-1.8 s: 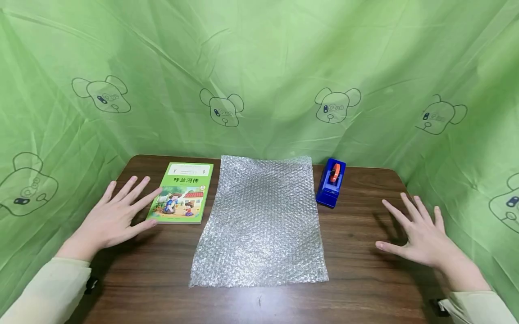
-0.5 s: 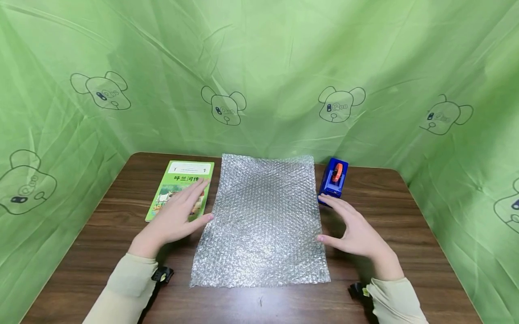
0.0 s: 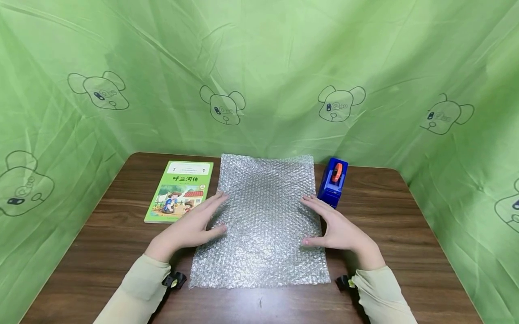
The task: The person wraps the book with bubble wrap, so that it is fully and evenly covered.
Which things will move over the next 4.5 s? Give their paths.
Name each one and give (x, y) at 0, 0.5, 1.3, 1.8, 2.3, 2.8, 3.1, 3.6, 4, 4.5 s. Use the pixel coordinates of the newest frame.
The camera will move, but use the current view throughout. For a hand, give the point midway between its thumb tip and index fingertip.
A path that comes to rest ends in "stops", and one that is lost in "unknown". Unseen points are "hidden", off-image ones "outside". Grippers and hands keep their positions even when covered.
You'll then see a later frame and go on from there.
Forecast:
left hand: (225, 212) (226, 219) (227, 226) (224, 222) (225, 222) (223, 218) (218, 214) (214, 211) (212, 213) (223, 219)

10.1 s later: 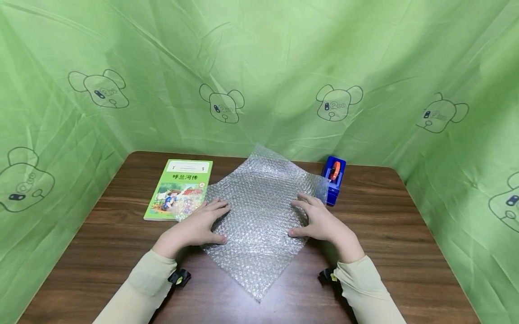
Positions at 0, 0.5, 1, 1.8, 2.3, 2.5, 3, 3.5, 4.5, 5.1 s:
left hand: (226, 224) (226, 224) (226, 224) (183, 175) (162, 173) (162, 175) (165, 182) (166, 187) (165, 182) (161, 176)

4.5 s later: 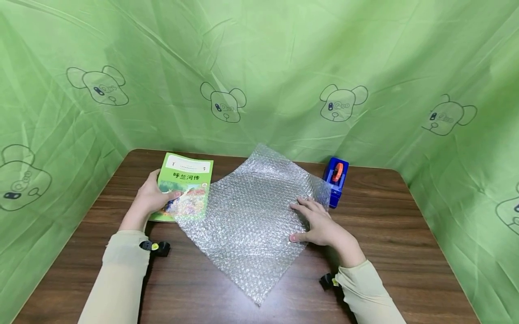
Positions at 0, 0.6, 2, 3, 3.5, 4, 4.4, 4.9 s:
green illustrated book: (183, 187) (180, 186) (167, 162) (231, 181) (251, 190) (258, 206) (261, 204) (262, 203)
left hand: (164, 181) (160, 176) (140, 156) (209, 172) (230, 182) (240, 197) stops

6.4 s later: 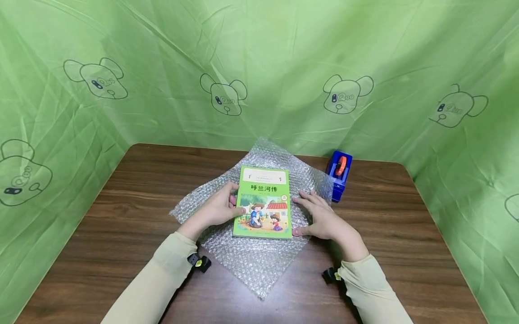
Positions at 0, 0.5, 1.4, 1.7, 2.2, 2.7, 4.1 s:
left hand: (241, 200) (240, 202) (241, 203) (241, 203) (241, 203) (241, 203) (238, 245)
right hand: (292, 217) (292, 216) (292, 217) (292, 216) (288, 212) (282, 219) (283, 219)

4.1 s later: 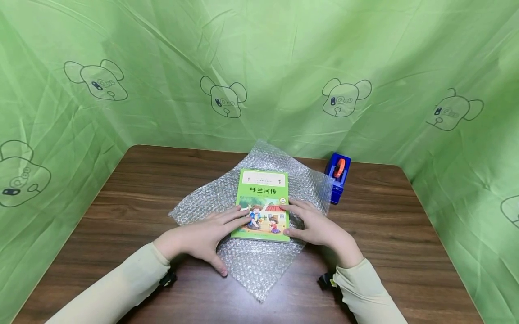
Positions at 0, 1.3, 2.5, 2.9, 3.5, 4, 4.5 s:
left hand: (238, 246) (255, 244) (252, 218) (257, 216) (252, 220) (251, 220) (248, 219)

